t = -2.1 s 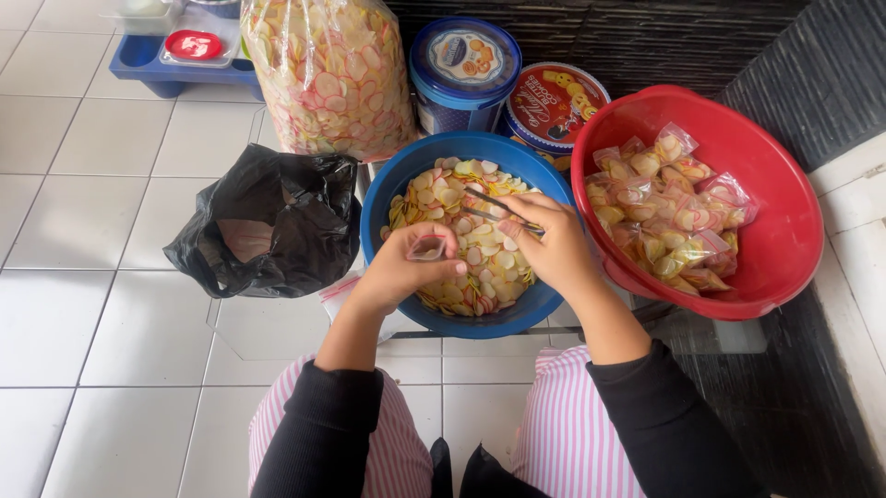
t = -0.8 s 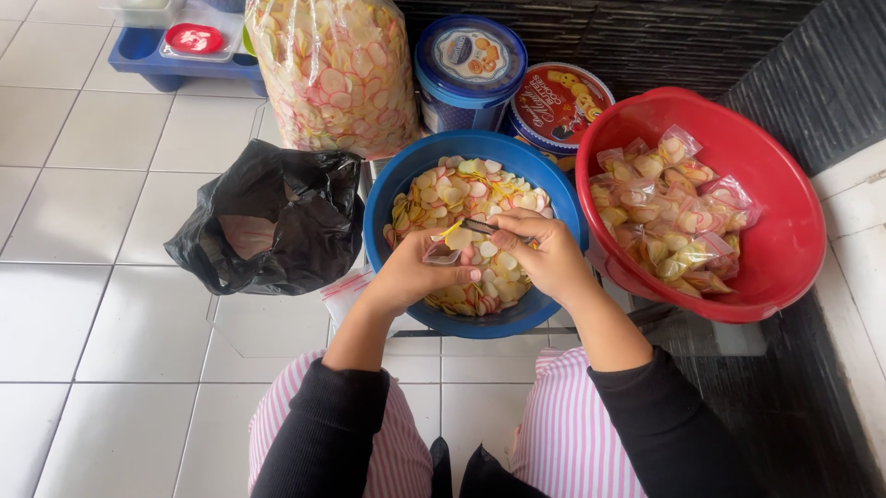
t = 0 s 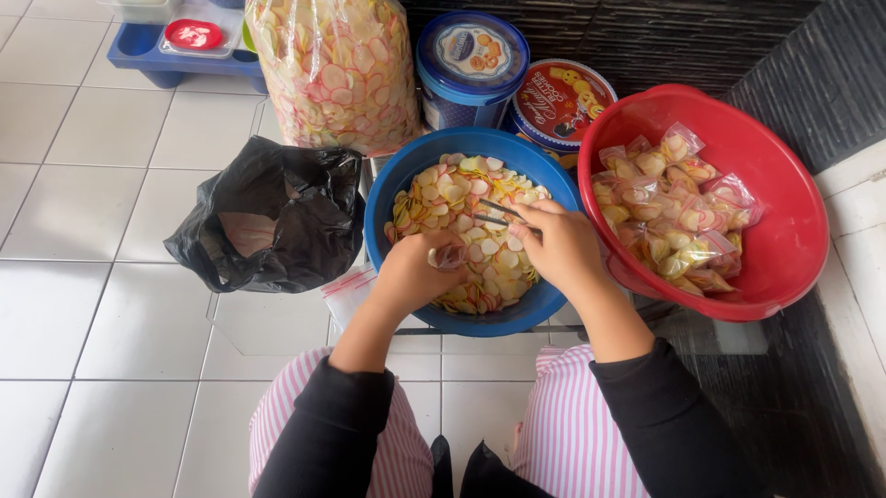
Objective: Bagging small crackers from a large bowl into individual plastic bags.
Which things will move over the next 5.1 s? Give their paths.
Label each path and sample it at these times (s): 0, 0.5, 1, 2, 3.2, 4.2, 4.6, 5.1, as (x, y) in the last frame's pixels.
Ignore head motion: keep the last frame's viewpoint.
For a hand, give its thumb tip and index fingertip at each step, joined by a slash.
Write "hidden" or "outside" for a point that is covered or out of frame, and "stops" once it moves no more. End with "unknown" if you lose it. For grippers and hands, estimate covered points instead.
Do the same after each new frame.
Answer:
small metal tongs: (504, 216) (484, 245) (501, 227) (483, 241) (491, 234) (488, 250) (472, 245) (502, 234)
small clear plastic bag: (446, 257) (448, 255) (452, 259) (415, 246) (449, 250) (419, 229) (419, 228) (448, 257)
left hand: (469, 274)/(460, 256) (456, 272)/(452, 245) (480, 290)/(473, 269) (346, 198)/(438, 220) (444, 230)/(477, 247) (385, 194)/(442, 215) (387, 195)/(444, 216) (453, 213)/(464, 271)
right hand: (510, 228)/(510, 206) (487, 249)/(483, 241) (502, 230)/(496, 212) (498, 252)/(494, 234) (485, 246)/(480, 217) (488, 269)/(484, 251) (473, 251)/(481, 254) (515, 235)/(504, 218)

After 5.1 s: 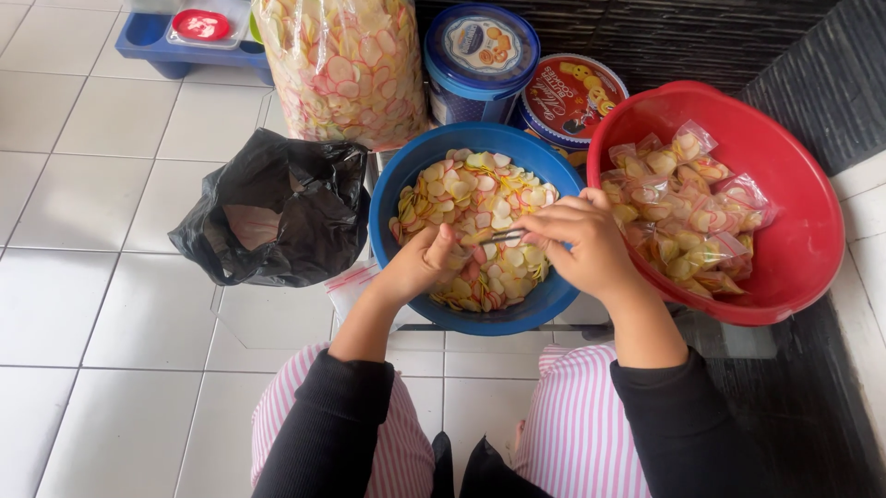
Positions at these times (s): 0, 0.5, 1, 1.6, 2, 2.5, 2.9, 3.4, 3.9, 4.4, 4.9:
small metal tongs: (509, 235) (489, 254) (498, 250) (514, 233) (512, 227) (479, 254) (489, 244) (496, 243) (504, 232) (506, 230) (663, 197)
small clear plastic bag: (454, 257) (472, 268) (420, 238) (430, 245) (452, 246) (466, 270) (458, 258) (462, 261) (483, 257) (490, 253) (705, 230)
left hand: (460, 213)/(470, 272) (478, 241)/(470, 279) (363, 184)/(439, 218) (403, 194)/(460, 235) (461, 215)/(479, 253) (470, 233)/(471, 272) (467, 222)/(466, 277) (433, 221)/(474, 239) (484, 233)/(487, 224) (478, 230)/(476, 227) (345, 240)/(319, 250)
right hand: (523, 236)/(512, 219) (491, 250)/(489, 250) (508, 258)/(510, 251) (522, 237)/(515, 225) (522, 232)/(514, 214) (489, 247)/(480, 249) (503, 246)/(497, 231) (471, 267)/(482, 253) (491, 245)/(492, 232) (513, 241)/(507, 221) (639, 183)/(645, 175)

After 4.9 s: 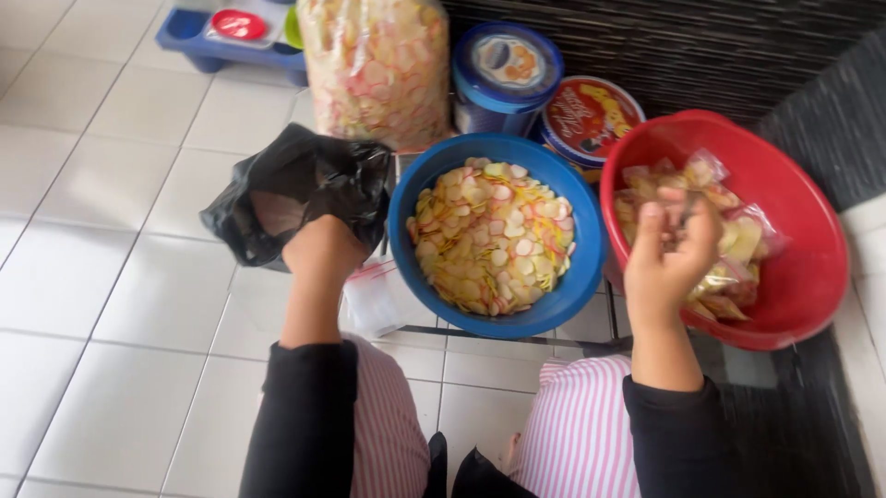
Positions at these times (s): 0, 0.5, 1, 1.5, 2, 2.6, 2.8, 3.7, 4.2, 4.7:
small metal tongs: (678, 221) (474, 268) (500, 261) (502, 250) (563, 230) (527, 240) (526, 240) (543, 232) (527, 219) (514, 206)
small clear plastic bag: hidden hidden hidden (431, 238) (494, 232) (492, 237) (493, 235) (490, 251) (451, 224) (447, 223)
left hand: (367, 232)/(341, 239) (374, 255)/(368, 250) (387, 209)/(382, 210) (439, 219)/(441, 217) (473, 227)/(472, 209) (488, 243)/(488, 245) (481, 249)/(477, 254) (504, 270)/(504, 224) (484, 245)/(458, 191) (481, 241)/(460, 194)
right hand: (657, 206)/(663, 198) (475, 270)/(469, 264) (498, 273)/(496, 252) (480, 253)/(480, 253) (515, 238)/(522, 228) (494, 257)/(505, 250) (497, 255)/(504, 252) (510, 245)/(511, 248) (527, 230)/(527, 237) (521, 224)/(513, 225)

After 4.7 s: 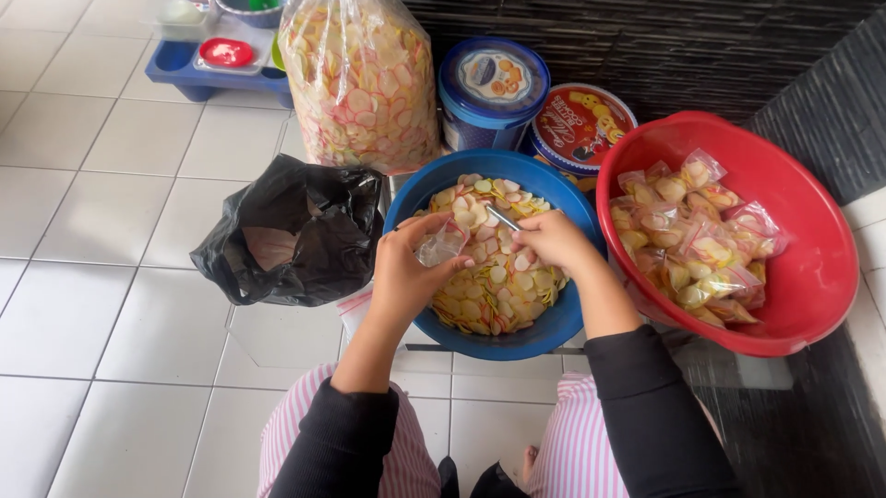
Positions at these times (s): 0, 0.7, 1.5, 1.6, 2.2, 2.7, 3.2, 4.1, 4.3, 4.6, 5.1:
small metal tongs: (505, 219) (539, 268) (551, 211) (546, 207) (579, 215) (536, 256) (547, 208) (553, 201) (556, 221) (537, 232) (523, 262)
small clear plastic bag: (439, 246) (483, 277) (463, 248) (467, 249) (462, 252) (482, 267) (467, 252) (468, 255) (470, 257) (471, 255) (480, 275)
left hand: (475, 262)/(449, 216) (500, 295)/(496, 246) (483, 271)/(468, 225) (486, 275)/(472, 227) (495, 273)/(466, 224) (514, 292)/(494, 242) (495, 266)/(469, 229) (498, 273)/(472, 234) (502, 277)/(474, 235) (498, 272)/(470, 240) (506, 288)/(492, 244)
right hand: (515, 236)/(506, 237) (555, 279)/(538, 273) (558, 227)/(552, 210) (552, 229)/(550, 212) (597, 225)/(587, 209) (546, 252)/(539, 247) (557, 226)/(551, 203) (565, 210)/(555, 196) (571, 224)/(556, 209) (551, 241)/(539, 228) (531, 267)/(525, 255)

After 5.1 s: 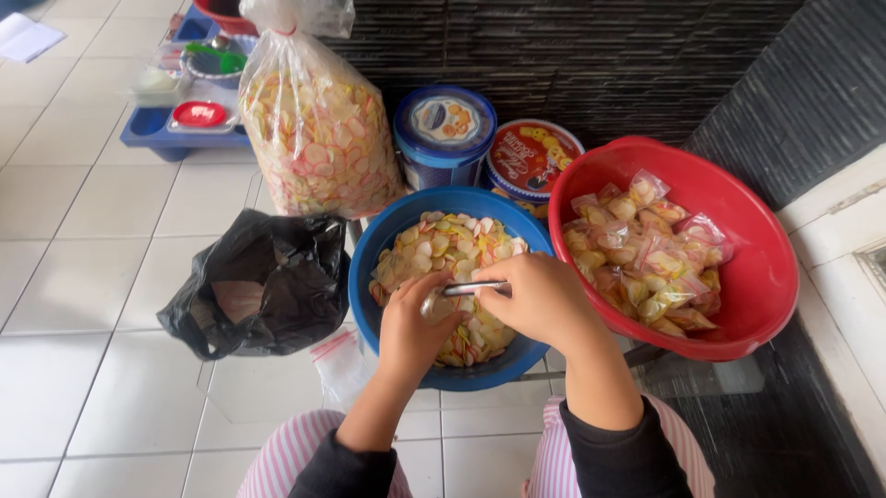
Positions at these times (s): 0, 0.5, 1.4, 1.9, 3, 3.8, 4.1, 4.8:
small metal tongs: (473, 288) (481, 241) (492, 249) (496, 231) (519, 292) (470, 303) (513, 257) (505, 240)
small clear plastic bag: (440, 304) (431, 287) (429, 287) (427, 286) (434, 299) (448, 318) (436, 302) (454, 316)
left hand: (467, 314)/(448, 274) (455, 301)/(421, 268) (447, 308)/(421, 264) (455, 296)/(422, 263) (458, 311)/(437, 267) (463, 324)/(462, 289) (456, 308)/(445, 272) (457, 336)/(457, 295)
right hand: (479, 291)/(476, 280) (483, 253)/(475, 232) (504, 249)/(491, 244) (511, 242)/(505, 223) (540, 294)/(524, 283) (472, 307)/(465, 301) (530, 265)/(519, 247) (518, 245)/(514, 239)

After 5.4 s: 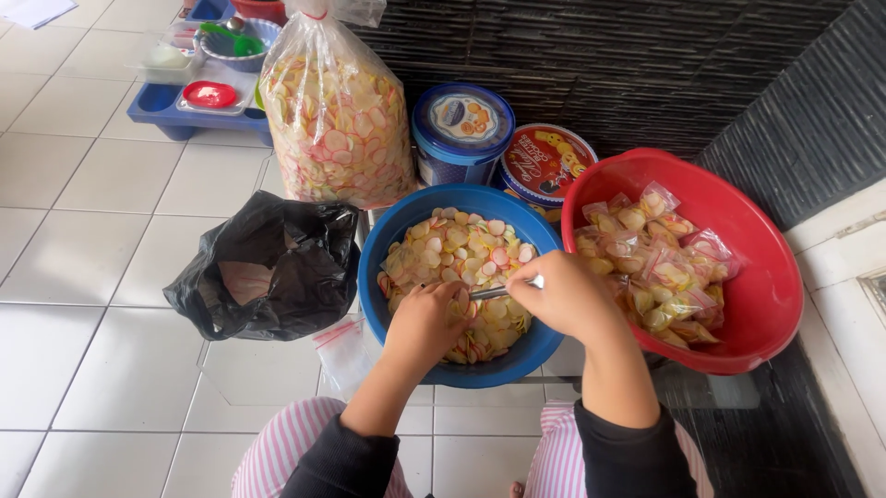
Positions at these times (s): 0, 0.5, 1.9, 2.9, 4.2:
small metal tongs: (498, 290) (471, 299) (518, 283) stops
right hand: (509, 281)/(508, 285) (481, 293)/(484, 298) (532, 281)/(520, 277) (521, 284)/(519, 282) (529, 276)/(523, 282)

